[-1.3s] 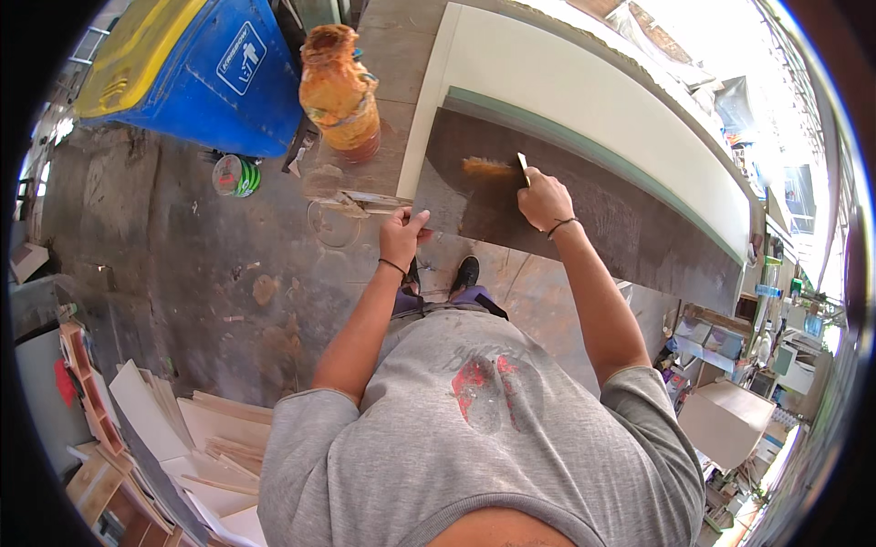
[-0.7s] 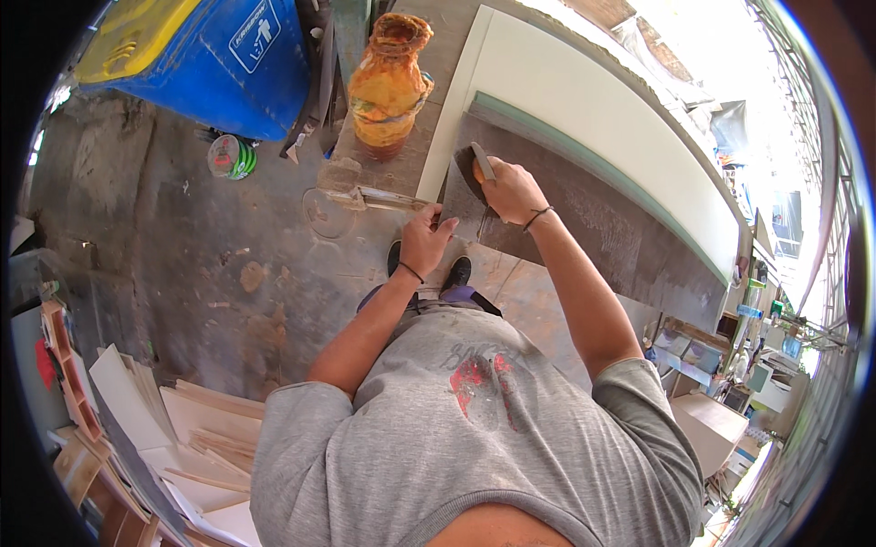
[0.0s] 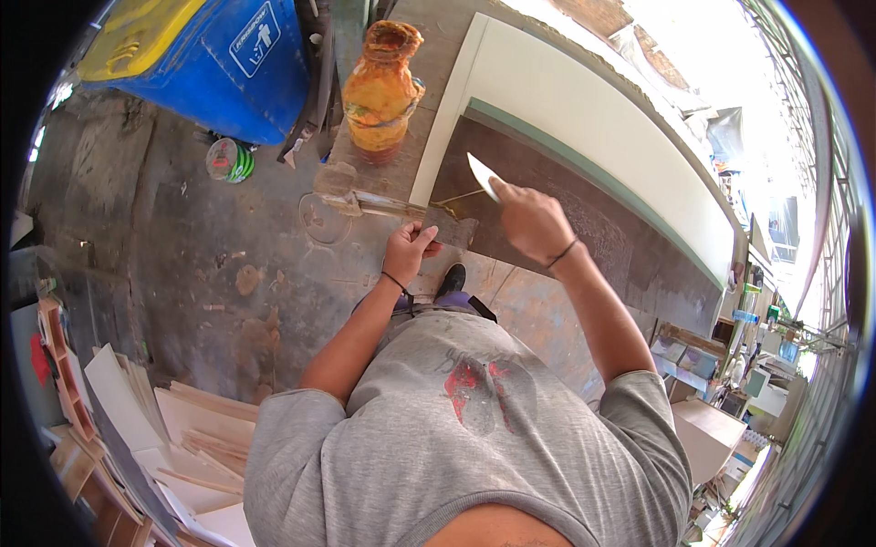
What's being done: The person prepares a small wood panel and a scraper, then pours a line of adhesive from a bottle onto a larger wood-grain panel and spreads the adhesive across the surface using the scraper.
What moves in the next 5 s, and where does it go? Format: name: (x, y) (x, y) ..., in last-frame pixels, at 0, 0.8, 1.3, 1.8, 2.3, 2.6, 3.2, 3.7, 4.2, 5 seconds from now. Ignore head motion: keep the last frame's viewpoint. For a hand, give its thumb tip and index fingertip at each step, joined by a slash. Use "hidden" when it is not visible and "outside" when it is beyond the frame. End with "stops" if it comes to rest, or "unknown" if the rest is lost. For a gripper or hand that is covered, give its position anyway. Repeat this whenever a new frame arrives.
white plastic scraper: (483, 176) (457, 201) (426, 221) (402, 257) (495, 261) (560, 209) (451, 255) (528, 258) (576, 197) (554, 255)
dark brown wood-grain panel: (591, 224) (571, 222) (572, 215) (567, 216) (591, 235) (596, 234) (589, 234) (600, 247) stops
left hand: (432, 227)/(432, 230) (397, 218)/(418, 225) (417, 220)/(437, 215) (411, 212)/(438, 215) (409, 217)/(419, 224) (409, 214)/(420, 223) (413, 215)/(424, 216) stops
right hand: (505, 216)/(492, 186) (469, 230)/(464, 215) (443, 250)/(443, 240) (444, 285)/(427, 260) (494, 280)/(492, 254) (558, 240)/(554, 221) (465, 279)/(458, 265) (521, 274)/(522, 250) (575, 224)/(574, 211) (565, 283)/(556, 267)

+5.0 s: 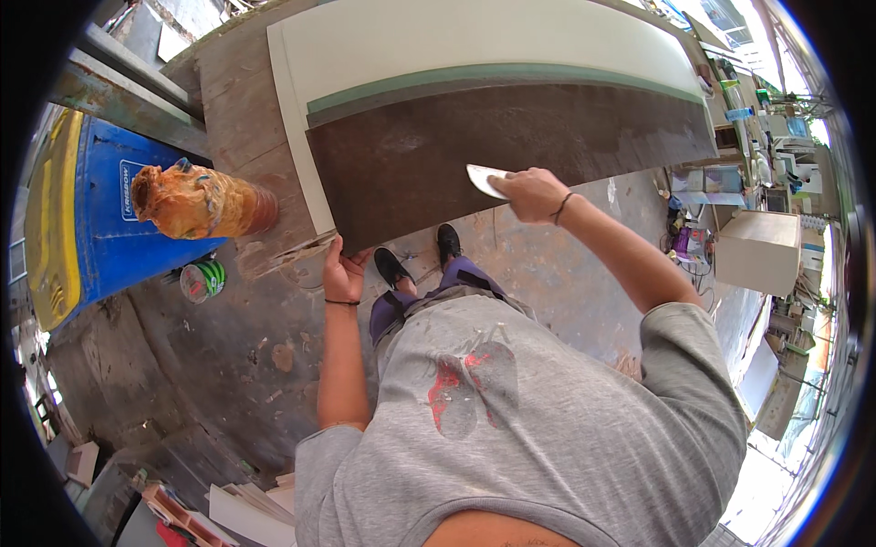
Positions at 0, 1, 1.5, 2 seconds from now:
white plastic scraper: (489, 181) (611, 139) (525, 106) (391, 177)
dark brown wood-grain panel: (513, 146) (562, 139) (615, 128) (600, 119)
left hand: (337, 238)/(346, 229) (364, 214)/(363, 200) (461, 170)/(461, 169) (352, 230)/(337, 211)
right hand: (517, 200)/(499, 189) (621, 182)/(622, 145) (549, 133)/(531, 111) (405, 198)/(386, 175)

